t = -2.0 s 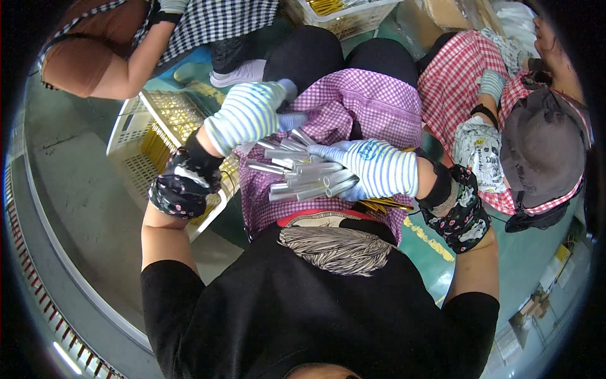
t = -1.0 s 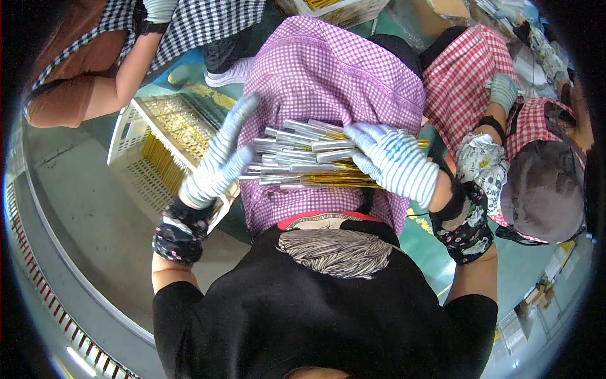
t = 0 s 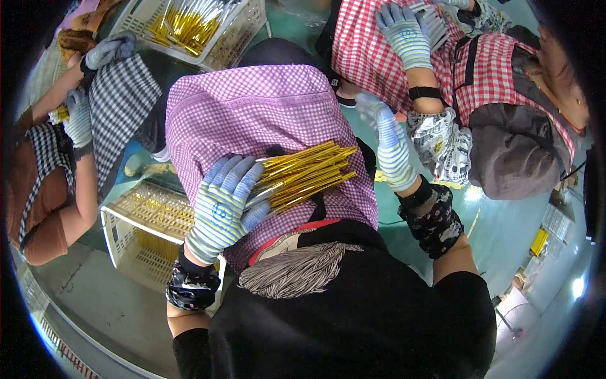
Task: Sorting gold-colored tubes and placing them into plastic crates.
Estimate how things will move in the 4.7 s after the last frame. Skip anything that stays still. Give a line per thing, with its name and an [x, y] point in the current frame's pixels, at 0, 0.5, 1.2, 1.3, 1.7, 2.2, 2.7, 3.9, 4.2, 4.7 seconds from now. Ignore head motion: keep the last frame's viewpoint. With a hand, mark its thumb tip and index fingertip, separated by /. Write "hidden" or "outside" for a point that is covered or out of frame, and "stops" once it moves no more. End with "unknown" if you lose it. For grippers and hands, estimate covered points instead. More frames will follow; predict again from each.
bundle of gold tubes with clear caps: [279, 182] [278, 183] [270, 170] [276, 174] [289, 180] [277, 185] [279, 181] [287, 199] [278, 191] [278, 191]
single gold tube with clear cap: [265, 28] [265, 28] [265, 28] [265, 28] [265, 28] [265, 28] [274, 35] [272, 158] [250, 200] [268, 92]
left hand: [264, 209]/[261, 166] [241, 213]/[224, 176] [257, 193]/[249, 164] [266, 194]/[257, 160] [278, 201]/[276, 153] [263, 198]/[270, 157] [254, 194]/[266, 167] [279, 228]/[283, 189] [211, 164]/[192, 136] [191, 156]/[183, 130]
right hand: [369, 117]/[353, 102] [337, 154]/[328, 124] [310, 162]/[296, 139] [309, 164]/[296, 144] [282, 47]/[270, 32] [270, 36]/[275, 35] [271, 50]/[285, 48] [316, 62]/[313, 42] [285, 111]/[282, 72] [303, 46]/[309, 29]

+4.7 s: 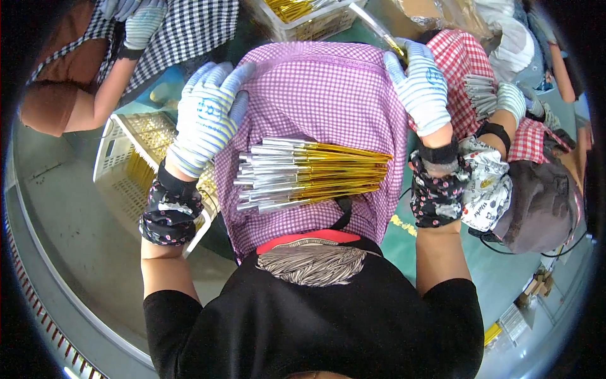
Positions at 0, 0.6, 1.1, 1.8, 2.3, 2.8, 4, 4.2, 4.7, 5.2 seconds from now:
single gold tube with clear cap: [391, 43] [324, 81] [314, 98] hidden hidden hidden hidden hidden hidden hidden
handful of clear caps with gold collars: hidden hidden hidden [295, 132] [297, 138] [277, 130] [298, 153] [284, 165] [257, 136] [306, 146]
left hand: [243, 95]/[253, 63] [297, 128]/[307, 106] [259, 122]/[275, 106] [288, 137]/[295, 119] [284, 140]/[299, 120] [255, 134]/[266, 114] [284, 153]/[293, 139] [293, 196]/[304, 168] [250, 153]/[253, 128] [300, 148]/[301, 134]
right hand: [391, 53]/[399, 43] [327, 132]/[339, 123] [334, 139]/[340, 126] [331, 151]/[336, 137] [323, 147]/[332, 136] [336, 141]/[347, 135] [322, 164]/[332, 150] [329, 182]/[337, 163] [340, 156]/[343, 139] [324, 172]/[334, 158]

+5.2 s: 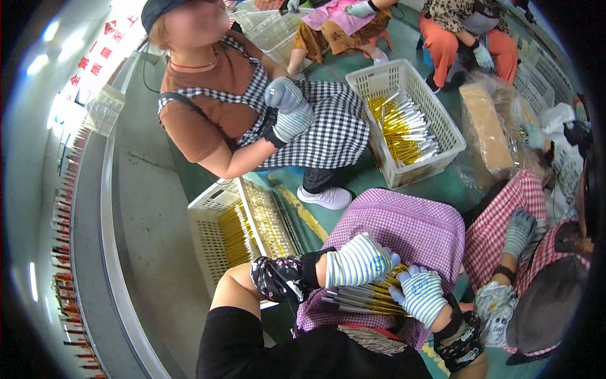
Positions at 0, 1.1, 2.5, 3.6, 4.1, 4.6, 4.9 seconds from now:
handful of clear caps with gold collars: [388, 267] [386, 272] [340, 254] [387, 278] [367, 296] [364, 265] [388, 270]
left hand: [384, 268]/[388, 258] [383, 270]/[389, 258] [339, 268]/[351, 252] [376, 276]/[391, 265] [353, 285]/[369, 273] [363, 275]/[369, 256] [387, 280]/[390, 267]
right hand: [392, 289]/[402, 281] [393, 284]/[403, 282] [418, 293]/[421, 282] [396, 287]/[406, 282] [390, 298]/[402, 297] [399, 285]/[402, 275] [396, 285]/[405, 281]

